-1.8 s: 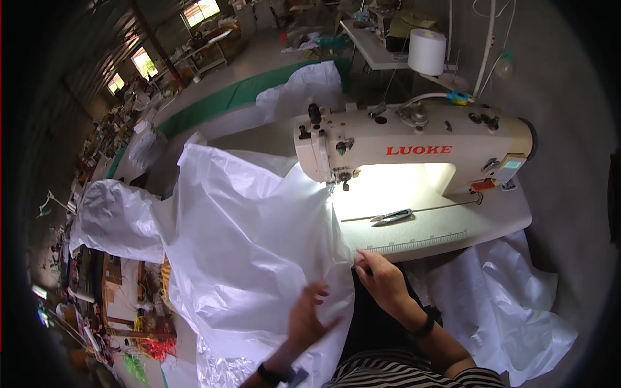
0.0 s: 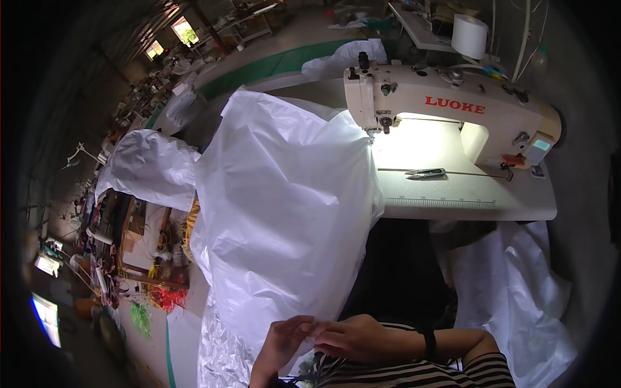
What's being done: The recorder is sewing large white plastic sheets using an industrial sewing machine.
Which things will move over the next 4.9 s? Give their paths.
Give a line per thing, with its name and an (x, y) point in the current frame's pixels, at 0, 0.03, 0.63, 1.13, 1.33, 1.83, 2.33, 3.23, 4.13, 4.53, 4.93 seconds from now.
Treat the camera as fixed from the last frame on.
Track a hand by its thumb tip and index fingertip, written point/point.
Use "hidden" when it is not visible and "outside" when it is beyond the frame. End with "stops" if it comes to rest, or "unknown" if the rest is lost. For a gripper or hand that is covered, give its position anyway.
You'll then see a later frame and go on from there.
large white plastic sheet with clear liner: (281, 213) (281, 215) (279, 211) (278, 203) (281, 215) (283, 225) (281, 204) (280, 180) (292, 182) stops
left hand: (311, 326)/(311, 323) (313, 326)/(314, 325) (306, 323)/(302, 319) (277, 306)/(271, 302) (290, 319)/(286, 312) (340, 347)/(344, 336) (357, 335)/(352, 334) (359, 217)/(361, 215) (314, 254)/(313, 246) (325, 263)/(324, 258) (340, 276)/(341, 266)
right hand: (322, 351)/(323, 345) (320, 352)/(320, 345) (312, 366)/(307, 355) (337, 303)/(340, 295) (357, 345)/(356, 340) (342, 367)/(338, 364) (375, 222)/(381, 205) (368, 181)/(372, 174) (370, 245)/(373, 245) (360, 251)/(359, 253) (344, 292)/(349, 283)

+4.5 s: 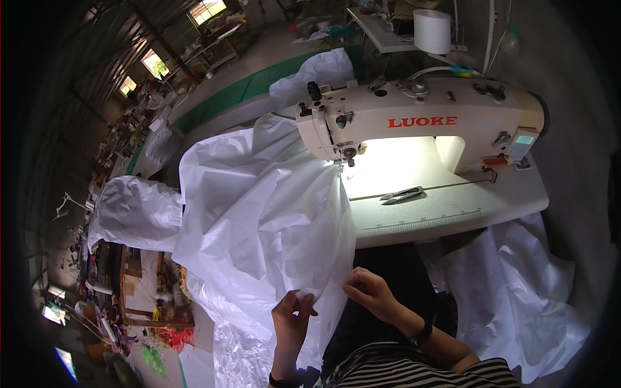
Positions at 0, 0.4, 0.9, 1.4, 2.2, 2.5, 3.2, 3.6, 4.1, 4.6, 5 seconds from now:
left hand: (312, 301)/(310, 296) (329, 312)/(328, 302) (320, 310)/(317, 303) (329, 313)/(329, 308) (374, 315)/(373, 313) (344, 312)/(342, 308) (259, 306)/(246, 292) (262, 259)/(246, 235) (257, 231)/(245, 209) (262, 206)/(253, 186) (264, 201)/(257, 183)
right hand: (344, 286)/(344, 287) (333, 328)/(337, 320) (352, 278)/(352, 262) (356, 331)/(363, 325) (358, 241)/(360, 221) (375, 268)/(369, 245) (355, 273)/(352, 248) (350, 215)/(350, 198) (353, 227)/(350, 208) (349, 204)/(346, 187) (346, 198)/(346, 185)

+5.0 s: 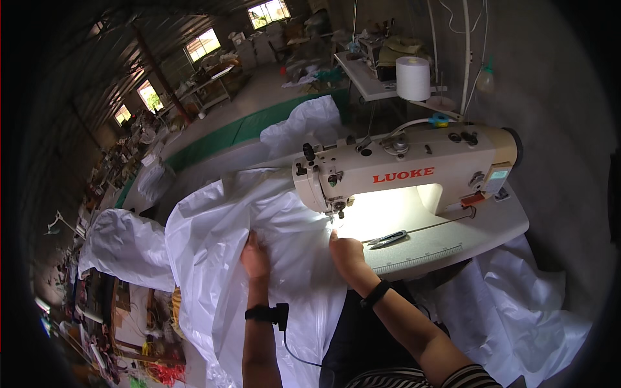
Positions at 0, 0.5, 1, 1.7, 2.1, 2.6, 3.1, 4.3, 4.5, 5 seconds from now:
large white plastic sheet with clear liner: (252, 270) (251, 271) (253, 269) (233, 257) (231, 249) (239, 262) (245, 267) (250, 271) (251, 274) (247, 269)
left hand: (259, 247)/(253, 230) (265, 250)/(254, 234) (309, 336)/(308, 335) (295, 350)/(295, 330) (265, 330)/(264, 324) (266, 332)/(252, 310) (277, 315)/(266, 296) (139, 333)/(131, 328) (261, 290)/(245, 271) (274, 300)/(268, 281)
right hand: (336, 243)/(336, 231) (335, 240)/(334, 227) (361, 301)/(358, 298) (252, 238)/(255, 233) (269, 311)/(264, 308) (314, 342)/(316, 322) (335, 340)/(334, 332) (379, 345)/(385, 333) (354, 343)/(352, 334) (362, 340)/(367, 326)

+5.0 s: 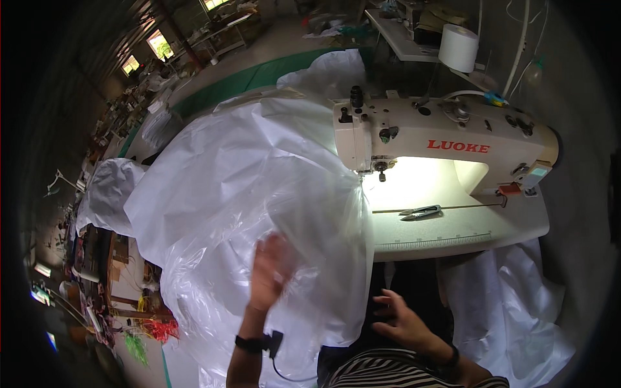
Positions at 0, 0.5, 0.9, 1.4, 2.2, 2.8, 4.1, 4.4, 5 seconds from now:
large white plastic sheet with clear liner: (257, 228) (254, 223) (255, 225) (253, 228) (251, 230) (251, 224) (262, 228) (272, 245) (274, 254)
left hand: (285, 265)/(280, 243) (302, 265)/(304, 244) (341, 281)/(339, 271) (359, 273)/(362, 264) (357, 229)/(363, 217) (215, 179)/(216, 170) (220, 233)/(189, 214) (187, 265)/(178, 264) (363, 222)/(367, 200)
right hand: (376, 319)/(382, 303) (369, 309)/(363, 306) (377, 298)/(376, 297) (375, 269)/(383, 244) (381, 256)/(379, 234) (380, 252)/(376, 233) (374, 289)/(379, 288) (375, 289)/(383, 290) (385, 289)/(376, 293)

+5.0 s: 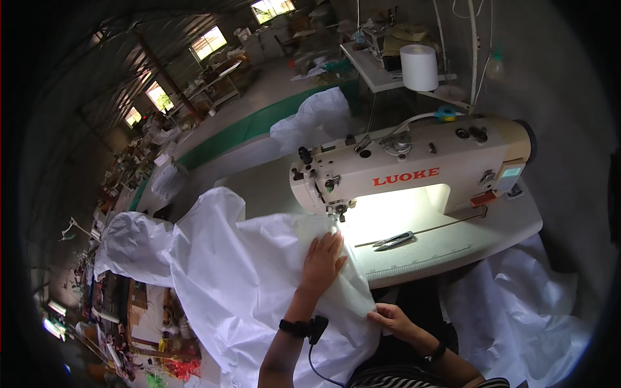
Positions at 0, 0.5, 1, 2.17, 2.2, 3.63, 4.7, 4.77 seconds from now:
large white plastic sheet with clear liner: (267, 291) (268, 286) (258, 285) (257, 284) (257, 284) (253, 273) (268, 293) (268, 293)
left hand: (343, 257)/(344, 237) (346, 262)/(345, 241) (340, 246)/(343, 237) (338, 250)/(343, 237) (338, 250)/(343, 238) (332, 237)/(337, 228) unknown
right hand: (371, 314)/(365, 319) (363, 325)/(362, 323) (355, 258)/(354, 251) (350, 236)/(350, 232) (350, 235)/(347, 229) (346, 251)/(346, 235) unknown

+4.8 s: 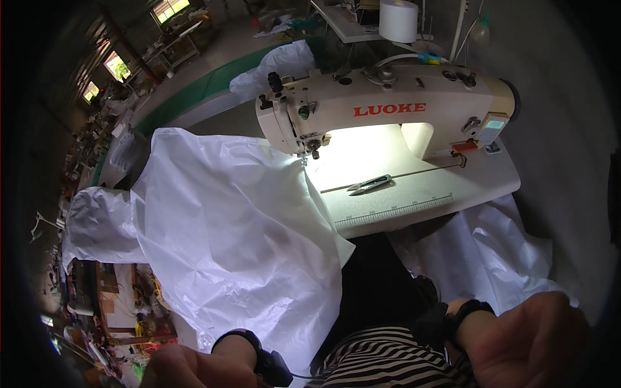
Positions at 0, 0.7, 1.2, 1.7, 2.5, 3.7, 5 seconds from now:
large white plastic sheet with clear liner: (241, 241) (236, 238) (234, 234) (235, 245) (239, 249) (242, 259) (230, 238)

